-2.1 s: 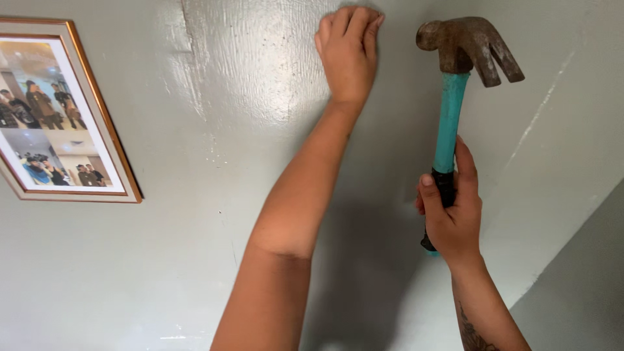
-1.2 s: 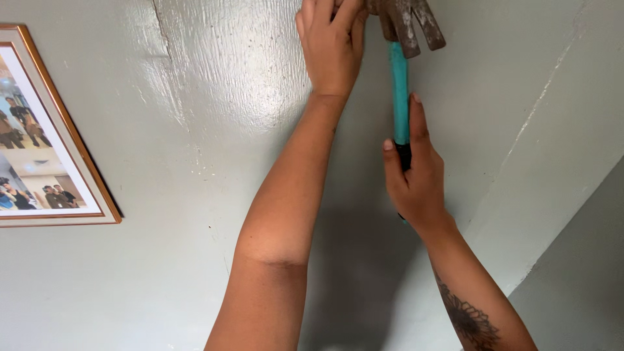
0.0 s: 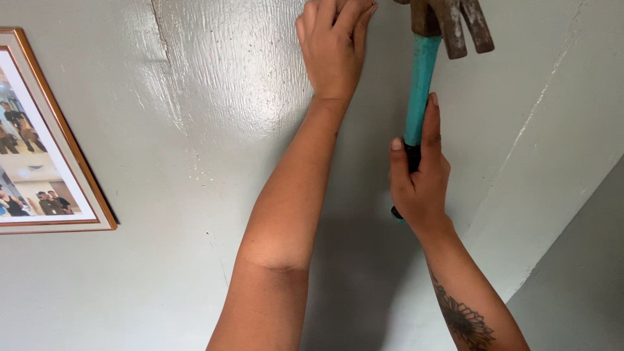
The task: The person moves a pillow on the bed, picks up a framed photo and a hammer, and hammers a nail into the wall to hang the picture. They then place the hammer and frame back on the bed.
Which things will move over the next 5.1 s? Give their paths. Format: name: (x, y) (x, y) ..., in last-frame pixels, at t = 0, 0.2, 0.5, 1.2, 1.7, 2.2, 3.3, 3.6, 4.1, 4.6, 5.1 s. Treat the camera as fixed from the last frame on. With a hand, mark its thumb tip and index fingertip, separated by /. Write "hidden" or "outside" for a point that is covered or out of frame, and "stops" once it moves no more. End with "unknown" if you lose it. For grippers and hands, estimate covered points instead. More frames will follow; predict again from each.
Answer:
claw hammer with teal and black handle: (417, 98) (415, 94) (411, 102) (423, 107) (420, 113) (418, 133) (534, 261) (536, 297) (508, 318) (473, 323) outside
left hand: (369, 8)/(368, 1) (367, 8)/outside (369, 9)/(368, 5) (372, 7)/(369, 7) (372, 3)/(368, 1) (370, 2)/outside (165, 32)/(159, 37) (125, 69)/(122, 68) (122, 88)/(123, 84) (117, 102)/(122, 86) (142, 100)/(140, 95)
right hand: (397, 141)/(435, 99) (395, 138)/(433, 93) (394, 143)/(426, 98) (401, 149)/(438, 103) (397, 153)/(433, 107) (396, 167)/(431, 124) (493, 292)/(543, 243) (497, 333)/(543, 277) (474, 350)/(517, 297) outside/(481, 306) outside/(513, 350)

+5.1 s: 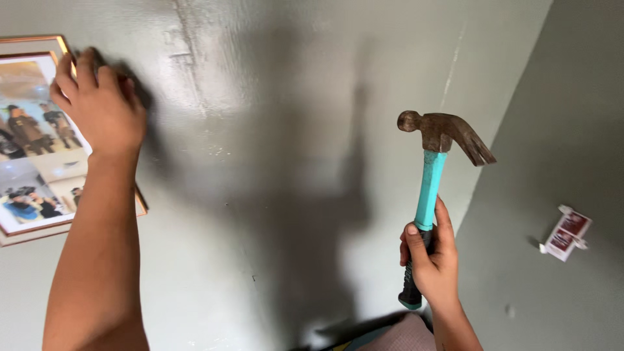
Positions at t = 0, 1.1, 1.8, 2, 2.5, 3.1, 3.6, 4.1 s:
claw hammer with teal and black handle: (426, 203) (570, 342) outside outside (496, 323) (489, 319) (462, 335) outside
left hand: (122, 93)/(120, 88) (389, 251)/(379, 248) (401, 273)/(401, 270) (386, 261)/(388, 259) (352, 249)/(356, 243) (352, 249)/(355, 244) (344, 278)/(347, 274) (315, 347)/(315, 343)
right hand: (410, 227)/(433, 194) outside/(611, 342) outside outside (470, 347)/(519, 323) (463, 343)/(508, 318) outside/(471, 329) outside

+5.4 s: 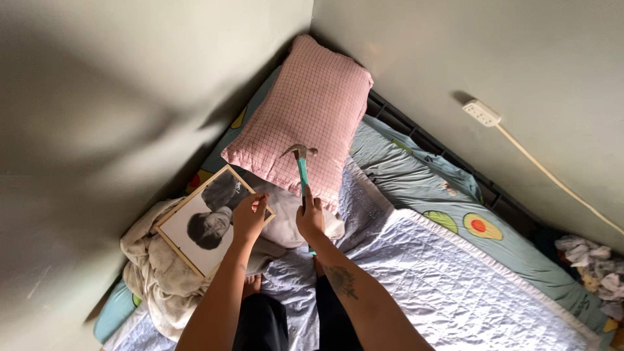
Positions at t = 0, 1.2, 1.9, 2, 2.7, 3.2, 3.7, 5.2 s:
claw hammer with teal and black handle: (305, 189) (318, 176) stops
green and black tape measure: hidden hidden (331, 331) (331, 331) (331, 331) (331, 331) (331, 331) outside
left hand: (265, 199)/(265, 197) (321, 230)/(317, 228) (347, 247)/(344, 245) (347, 251)/(344, 249) (323, 282)/(320, 282) (316, 301)/(314, 301) (312, 294)/(310, 293) outside
right hand: (303, 208)/(308, 184) (384, 267)/(387, 261) (344, 289)/(347, 286) (340, 290)/(348, 286) (360, 288)/(363, 268) (353, 305)/(350, 286) (329, 319)/(320, 312) outside

